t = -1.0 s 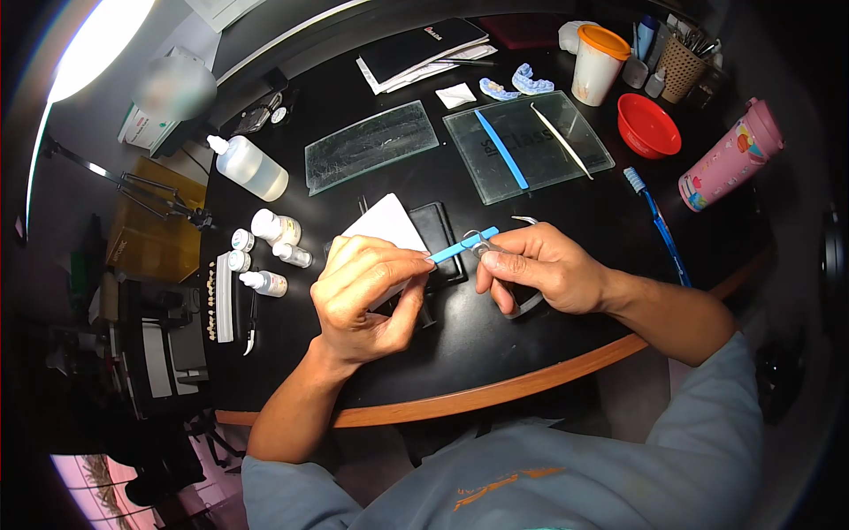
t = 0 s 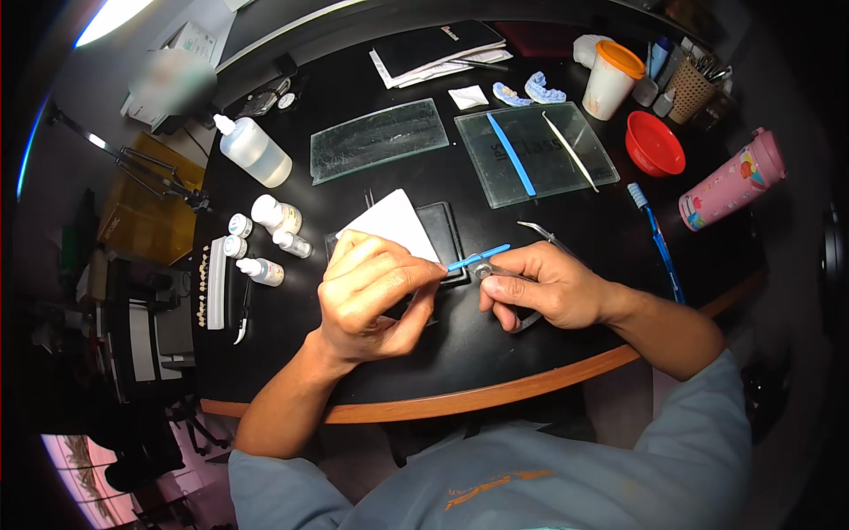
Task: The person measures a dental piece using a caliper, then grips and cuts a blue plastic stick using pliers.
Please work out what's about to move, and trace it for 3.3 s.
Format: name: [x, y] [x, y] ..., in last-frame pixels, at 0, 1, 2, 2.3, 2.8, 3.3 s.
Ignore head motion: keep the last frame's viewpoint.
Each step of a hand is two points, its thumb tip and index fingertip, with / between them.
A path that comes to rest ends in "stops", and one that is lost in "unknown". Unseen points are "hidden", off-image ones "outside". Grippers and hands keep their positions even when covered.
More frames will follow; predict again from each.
metal dental caliper: [501, 293] [512, 293] [513, 294] [513, 289] [500, 271] [502, 279]
left hand: [422, 283]/[440, 273] [427, 289]/[437, 276] [429, 293]/[439, 279] [425, 287]/[435, 277] [444, 266]/[454, 253] [429, 275]/[433, 266]
right hand: [484, 286]/[487, 313] [490, 282]/[489, 308] [491, 283]/[489, 307] [491, 283]/[490, 303] [492, 279]/[495, 306] [489, 281]/[481, 289]

